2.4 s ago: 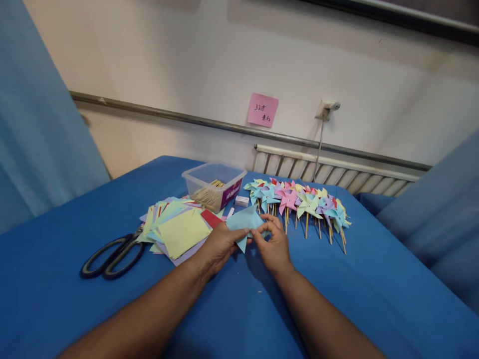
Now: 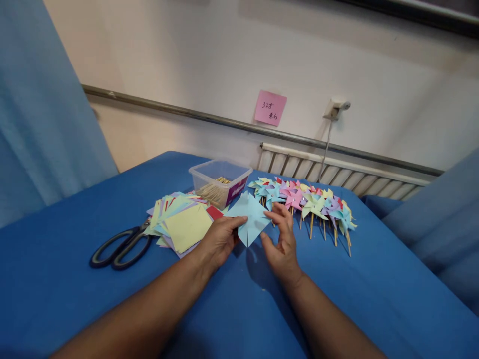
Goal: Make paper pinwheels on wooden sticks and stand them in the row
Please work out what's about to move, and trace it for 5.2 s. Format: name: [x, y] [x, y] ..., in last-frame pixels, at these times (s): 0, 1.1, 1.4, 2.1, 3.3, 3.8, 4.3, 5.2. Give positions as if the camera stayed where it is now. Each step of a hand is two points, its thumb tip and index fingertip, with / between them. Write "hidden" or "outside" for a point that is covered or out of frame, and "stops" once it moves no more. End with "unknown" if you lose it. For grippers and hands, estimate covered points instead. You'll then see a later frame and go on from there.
light blue paper pinwheel: [249, 217] [253, 220] [254, 221] [253, 222] [257, 232] [264, 224] [251, 217] [253, 220]
left hand: [251, 219]/[251, 219] [258, 225]/[251, 232] [259, 227]/[250, 233] [258, 226]/[249, 234] [260, 236]/[255, 238] [265, 228]/[262, 222] [250, 219]/[250, 215] [254, 223]/[254, 219]
right hand: [265, 235]/[266, 215] [261, 229]/[264, 234] [261, 229]/[264, 234] [261, 229]/[263, 235] [257, 230]/[260, 221] [267, 221]/[269, 216] [272, 226]/[279, 211] [261, 229]/[260, 231]

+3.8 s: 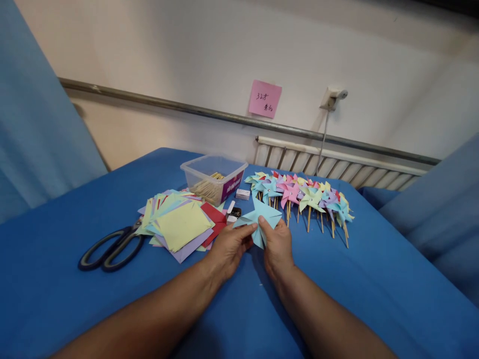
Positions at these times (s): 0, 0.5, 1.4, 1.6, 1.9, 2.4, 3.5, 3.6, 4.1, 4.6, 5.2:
light blue paper pinwheel: [259, 219] [246, 213] [247, 217] [249, 217] [250, 217] [251, 217] [251, 218] [251, 218] [252, 219] [251, 219] [253, 232]
left hand: [259, 224]/[257, 218] [245, 216]/[244, 211] [248, 219]/[249, 215] [249, 222]/[249, 216] [251, 221]/[250, 218] [251, 222]/[251, 218] [252, 221]/[251, 219] [253, 222]/[252, 219] [253, 222]/[252, 219] [253, 222]/[251, 220] [257, 234]/[256, 230]
right hand: [261, 217]/[265, 212] [267, 221]/[274, 206] [255, 226]/[255, 228] [258, 224]/[259, 228] [259, 223]/[261, 228] [258, 224]/[259, 229] [259, 224]/[260, 231] [259, 224]/[260, 231] [259, 223]/[262, 231] [259, 223]/[261, 232] [254, 232]/[256, 217]

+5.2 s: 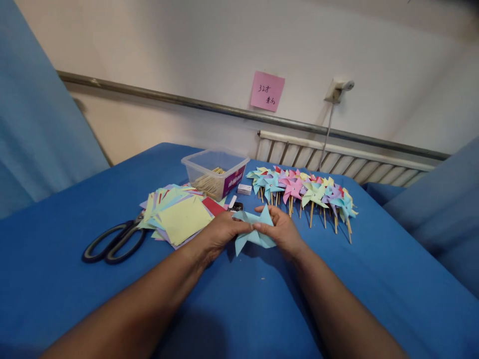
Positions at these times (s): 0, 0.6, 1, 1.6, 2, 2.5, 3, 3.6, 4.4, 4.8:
light blue paper pinwheel: [254, 226] [258, 215] [256, 218] [255, 219] [254, 218] [244, 211] [249, 214] [251, 216] stops
left hand: [258, 229]/[257, 225] [259, 218]/[258, 215] [256, 219]/[255, 217] [258, 220]/[254, 223] [256, 219]/[252, 224] [243, 209]/[244, 206] [251, 217]/[248, 221] [254, 218]/[250, 221] [254, 217]/[249, 224] [255, 220]/[252, 226]
right hand: [255, 226]/[257, 211] [262, 211]/[269, 208] [263, 213]/[268, 209] [259, 214]/[265, 211] [258, 214]/[264, 211] [251, 231]/[249, 217] [257, 220]/[259, 226] [255, 220]/[258, 227] [253, 220]/[259, 227] [254, 219]/[260, 213]

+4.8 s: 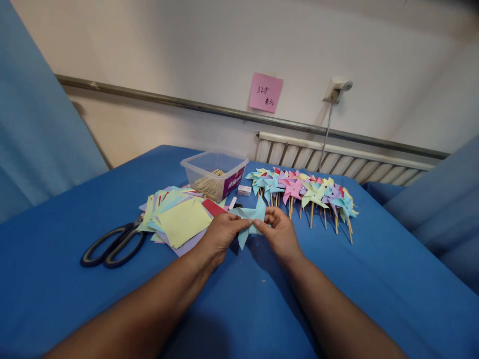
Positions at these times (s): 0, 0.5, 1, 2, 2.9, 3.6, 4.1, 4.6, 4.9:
light blue paper pinwheel: [251, 219] [254, 219] [232, 199] [223, 196] stops
left hand: [256, 221]/[253, 228] [258, 220]/[256, 220] [233, 200]/[232, 201] [224, 197]/[224, 196] stops
right hand: [254, 221]/[260, 214] [255, 220]/[263, 214] [266, 211]/[268, 210] [236, 212]/[239, 211] [240, 212]/[241, 209] [239, 212]/[240, 210] [239, 214]/[236, 211] stops

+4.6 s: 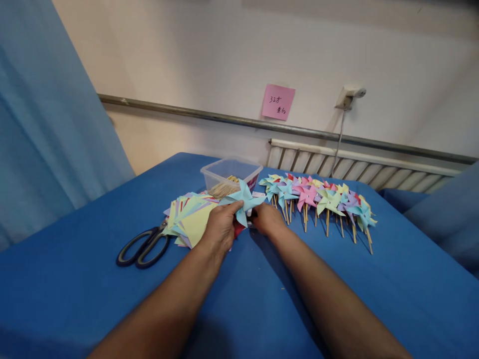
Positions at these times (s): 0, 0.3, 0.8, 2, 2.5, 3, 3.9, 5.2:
light blue paper pinwheel: [245, 200] [245, 200] [244, 200] [246, 201] [249, 203] [252, 205] stops
left hand: [247, 202]/[246, 202] [246, 202]/[246, 202] [246, 202]/[245, 203] [249, 203]/[248, 203] [252, 204]/[251, 205] [254, 206]/[253, 206] [254, 206]/[253, 207] [256, 207]/[255, 210]
right hand: [254, 217]/[252, 215] [254, 216]/[251, 213] [254, 212]/[250, 212] [273, 225]/[271, 227] [275, 223]/[274, 226] [271, 227]/[272, 230] [272, 230]/[266, 229] [276, 230]/[275, 232]

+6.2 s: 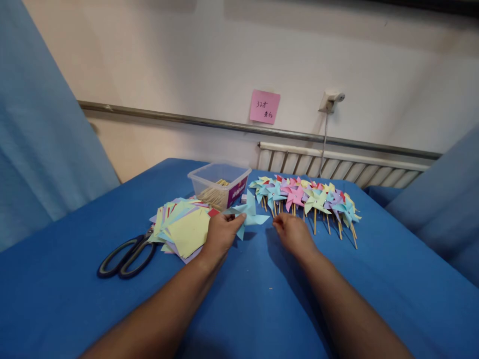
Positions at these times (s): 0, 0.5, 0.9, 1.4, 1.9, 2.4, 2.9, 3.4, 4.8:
light blue paper pinwheel: [251, 217] [257, 220] [258, 222] [258, 223] [258, 224] [258, 224] [261, 220] stops
right hand: [276, 224]/[274, 225] [261, 232]/[257, 232] [264, 229]/[261, 230] [265, 229]/[261, 230] [265, 228]/[262, 230] [265, 228]/[262, 229] [266, 227]/[265, 226] [264, 228]/[262, 224] [265, 224]/[265, 223]

